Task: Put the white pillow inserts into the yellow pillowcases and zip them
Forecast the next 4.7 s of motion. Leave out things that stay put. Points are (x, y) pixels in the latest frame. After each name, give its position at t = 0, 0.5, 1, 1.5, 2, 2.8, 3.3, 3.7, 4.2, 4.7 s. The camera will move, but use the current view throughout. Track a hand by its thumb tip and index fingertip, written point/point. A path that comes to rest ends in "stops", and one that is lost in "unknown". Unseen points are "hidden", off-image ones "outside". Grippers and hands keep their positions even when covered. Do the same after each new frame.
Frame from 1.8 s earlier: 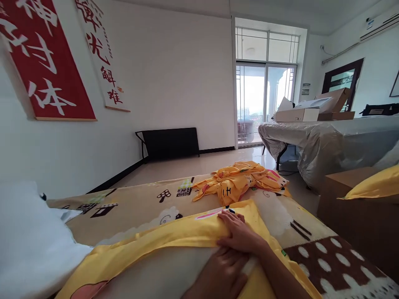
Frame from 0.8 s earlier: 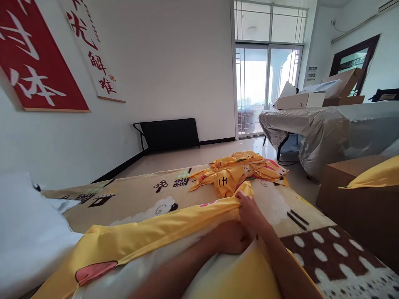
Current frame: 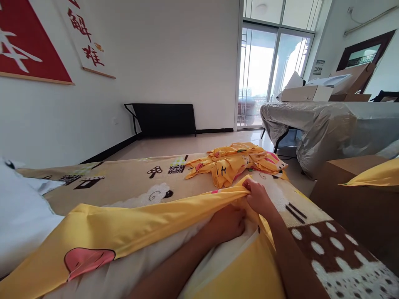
left hand: (243, 222)/(244, 223) (240, 201)/(245, 192) unknown
right hand: (250, 197)/(245, 192) (244, 196)/(239, 188) (248, 194)/(242, 190) (247, 194)/(241, 188) (248, 194)/(239, 189) (248, 193)/(239, 188) (246, 193)/(237, 188) (246, 192)/(238, 188) (245, 192)/(236, 187) (248, 197)/(235, 186)

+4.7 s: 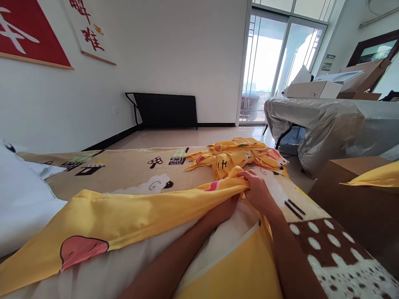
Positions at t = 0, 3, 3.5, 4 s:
right hand: (248, 191)/(235, 179) (238, 186)/(230, 187) (239, 192)/(233, 195) (247, 197)/(237, 184)

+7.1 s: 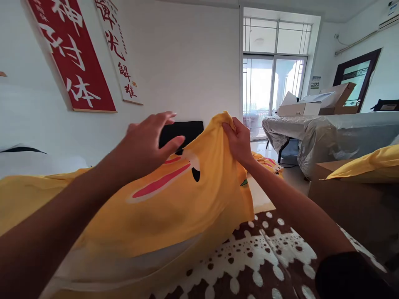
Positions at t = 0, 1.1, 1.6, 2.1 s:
yellow cartoon pillowcase: (168, 208) (175, 180) (153, 188) (190, 191)
white pillow insert: (125, 266) (160, 220) (149, 239) hidden
left hand: (177, 140)/(171, 120) (209, 106)/(194, 115) unknown
right hand: (226, 123)/(229, 133) (223, 202)/(223, 208) (223, 200)/(226, 206) (235, 201)/(229, 192)

